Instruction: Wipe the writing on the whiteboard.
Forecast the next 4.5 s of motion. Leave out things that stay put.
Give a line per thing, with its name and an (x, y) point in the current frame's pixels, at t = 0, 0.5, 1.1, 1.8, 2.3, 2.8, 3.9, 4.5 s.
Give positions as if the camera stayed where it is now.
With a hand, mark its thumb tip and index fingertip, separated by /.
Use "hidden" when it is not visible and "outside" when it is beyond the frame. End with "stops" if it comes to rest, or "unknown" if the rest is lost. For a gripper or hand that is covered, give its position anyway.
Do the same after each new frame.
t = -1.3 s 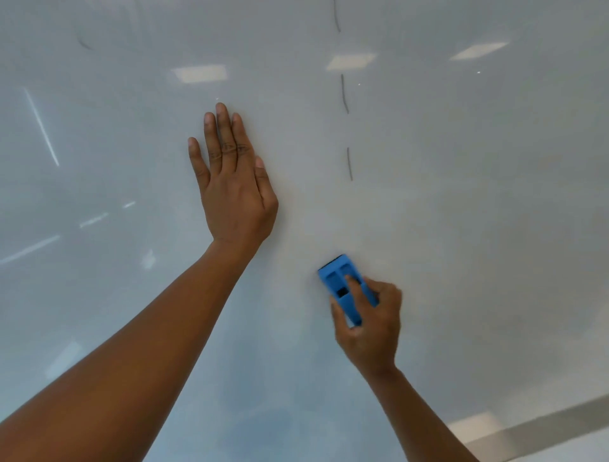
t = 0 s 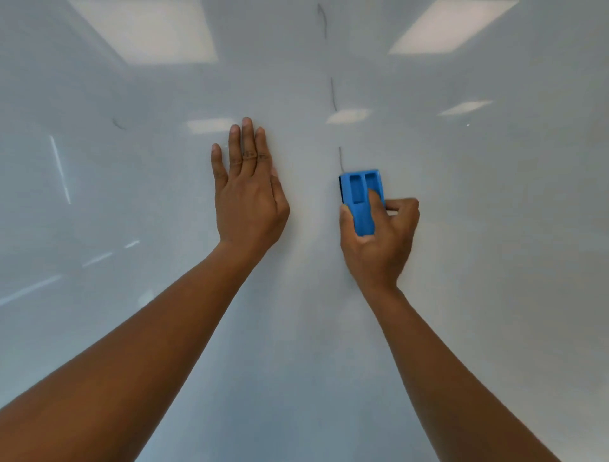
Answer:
blue whiteboard eraser: (364, 206) (367, 193) (357, 122) (291, 61) (230, 45) (194, 49) (149, 225) (122, 308)
left hand: (266, 167)/(250, 126) (269, 159)/(255, 116) (270, 161)/(255, 118) (259, 160)/(253, 120) (197, 159)/(192, 119) (76, 153)/(55, 108) outside outside
right hand: (343, 209)/(369, 190) (348, 197)/(372, 180) (338, 128)/(361, 117) (275, 72)/(299, 54) (213, 58)/(239, 42) (170, 58)/(205, 42) (129, 236)/(154, 209) (109, 316)/(123, 286)

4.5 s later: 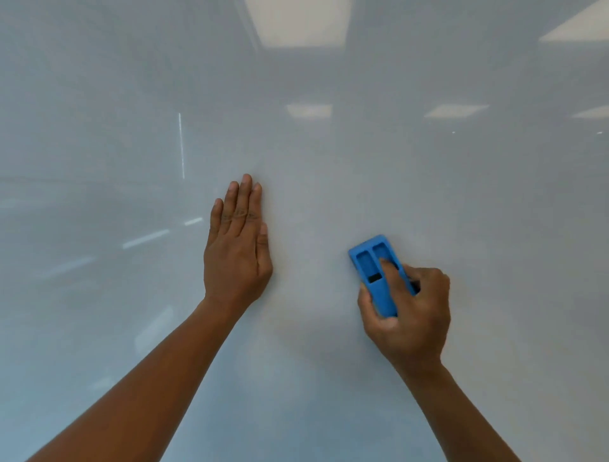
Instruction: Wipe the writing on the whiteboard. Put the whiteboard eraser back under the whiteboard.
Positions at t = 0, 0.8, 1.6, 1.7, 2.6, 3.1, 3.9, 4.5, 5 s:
blue whiteboard eraser: (384, 278) (336, 164) (282, 340) (290, 366) outside outside outside outside outside
left hand: (255, 224)/(248, 184) (241, 242)/(233, 204) (244, 339)/(251, 294) (254, 374)/(263, 328) outside outside outside outside outside
right hand: (368, 283)/(388, 258) (319, 176)/(337, 154) (281, 359)/(281, 328) (290, 386)/(287, 355) outside outside outside outside outside

